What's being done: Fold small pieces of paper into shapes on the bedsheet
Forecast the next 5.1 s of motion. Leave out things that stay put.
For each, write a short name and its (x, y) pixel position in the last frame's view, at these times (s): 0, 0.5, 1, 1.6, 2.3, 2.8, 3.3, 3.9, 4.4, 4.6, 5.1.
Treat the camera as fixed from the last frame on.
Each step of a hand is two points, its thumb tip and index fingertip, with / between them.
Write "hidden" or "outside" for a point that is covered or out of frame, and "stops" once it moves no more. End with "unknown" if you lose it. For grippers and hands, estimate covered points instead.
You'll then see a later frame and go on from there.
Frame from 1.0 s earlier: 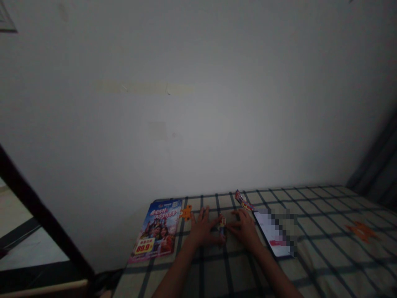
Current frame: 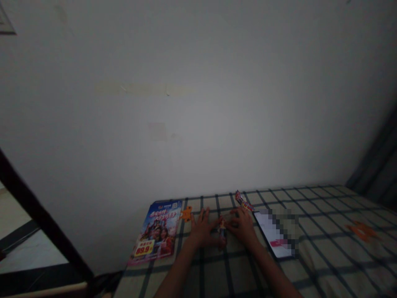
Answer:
right hand: (226, 224)/(227, 225) (227, 230)/(228, 226) (229, 237)/(227, 226) (227, 245)/(226, 226) (232, 232)/(230, 228) (235, 224)/(235, 225) (237, 223)/(235, 218) (229, 232)/(224, 229) stops

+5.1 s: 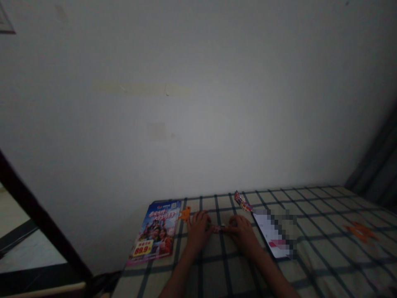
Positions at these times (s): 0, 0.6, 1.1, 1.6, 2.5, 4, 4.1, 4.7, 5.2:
small folded colorful paper strip: (220, 228) (220, 228) (220, 229) (220, 228) (222, 221) (223, 230) (224, 231) (221, 226) (220, 225)
curved red patterned folded paper piece: (243, 203) (243, 203) (243, 203) (243, 203) (243, 203) (236, 206) (231, 209) (224, 220) (221, 219)
right hand: (228, 233)/(222, 229) (228, 232)/(222, 229) (227, 232)/(222, 230) (227, 232)/(222, 229) (232, 230)/(224, 222) (241, 210)/(237, 206) (239, 213)/(234, 209) (243, 227)/(230, 215) (229, 223)/(226, 221)

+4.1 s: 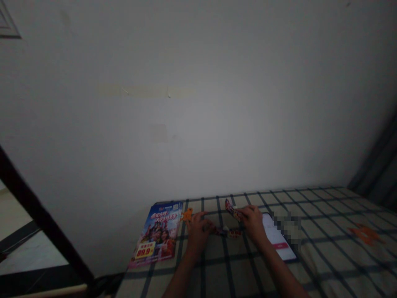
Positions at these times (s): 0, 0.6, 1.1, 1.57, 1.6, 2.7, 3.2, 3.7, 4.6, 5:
small folded colorful paper strip: (226, 233) (223, 228) (222, 227) (225, 225) (226, 225) (223, 222) stops
curved red patterned folded paper piece: (233, 210) (226, 222) (223, 220) (230, 211) (232, 210) (228, 212) stops
left hand: (211, 226)/(213, 226) (209, 222)/(209, 223) (211, 220)/(211, 221) (217, 223)/(213, 209) stops
right hand: (241, 214)/(236, 211) (245, 228)/(232, 216) (231, 225)/(228, 222) (238, 215)/(238, 216) (238, 214)/(238, 215) (235, 214)/(234, 215) (234, 215)/(234, 215) (234, 215)/(234, 215) (233, 219)/(231, 216) (232, 220)/(229, 218)

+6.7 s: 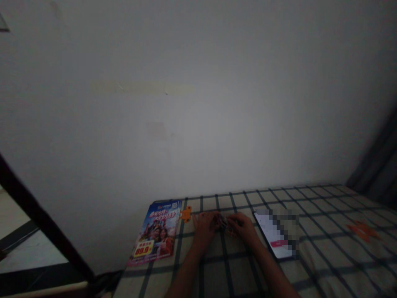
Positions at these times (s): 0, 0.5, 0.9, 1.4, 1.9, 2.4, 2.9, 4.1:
curved red patterned folded paper piece: (223, 222) (223, 220) (221, 220) (221, 216) (238, 206) (240, 204) stops
left hand: (216, 225)/(219, 214) (214, 223)/(216, 213) (214, 224)/(214, 213) (214, 224)/(213, 207) (214, 225)/(214, 211) (216, 225)/(218, 218) (217, 224)/(219, 217) (195, 224)/(188, 215)
right hand: (229, 220)/(227, 219) (230, 219)/(228, 213) (229, 221)/(227, 216) (231, 218)/(229, 219) (245, 208)/(243, 208) (248, 205)/(247, 202) (231, 224)/(225, 217) (231, 225)/(225, 218)

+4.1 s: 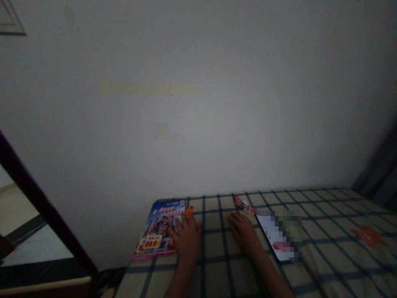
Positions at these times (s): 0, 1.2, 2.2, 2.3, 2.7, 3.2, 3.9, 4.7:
blue and pink flyer with white back: (165, 228) (196, 228) (213, 226) (213, 226) (219, 226) (222, 226) (222, 224) (223, 219)
left hand: (197, 223)/(190, 214) (213, 228)/(213, 222) (216, 232)/(218, 223) (216, 232)/(219, 224) (219, 237)/(223, 228) (223, 253)/(224, 229) (222, 246)/(224, 234) (215, 229)/(213, 211)
right hand: (233, 226)/(227, 218) (233, 226)/(228, 219) (230, 229)/(225, 223) (229, 230)/(226, 222) (236, 229)/(228, 220) (239, 233)/(229, 222) (234, 225)/(230, 222) (237, 222)/(238, 209)

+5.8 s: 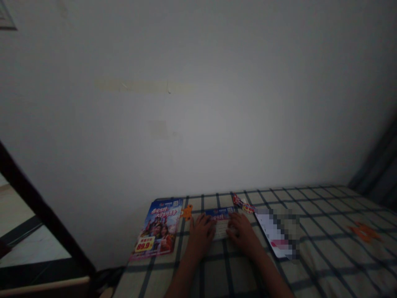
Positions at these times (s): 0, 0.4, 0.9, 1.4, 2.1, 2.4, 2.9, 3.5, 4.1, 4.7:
right hand: (230, 231)/(228, 228) (227, 231)/(226, 223) (227, 231)/(226, 225) (227, 230)/(225, 221) (228, 232)/(224, 228) (229, 231)/(224, 224) (234, 228)/(228, 218) stops

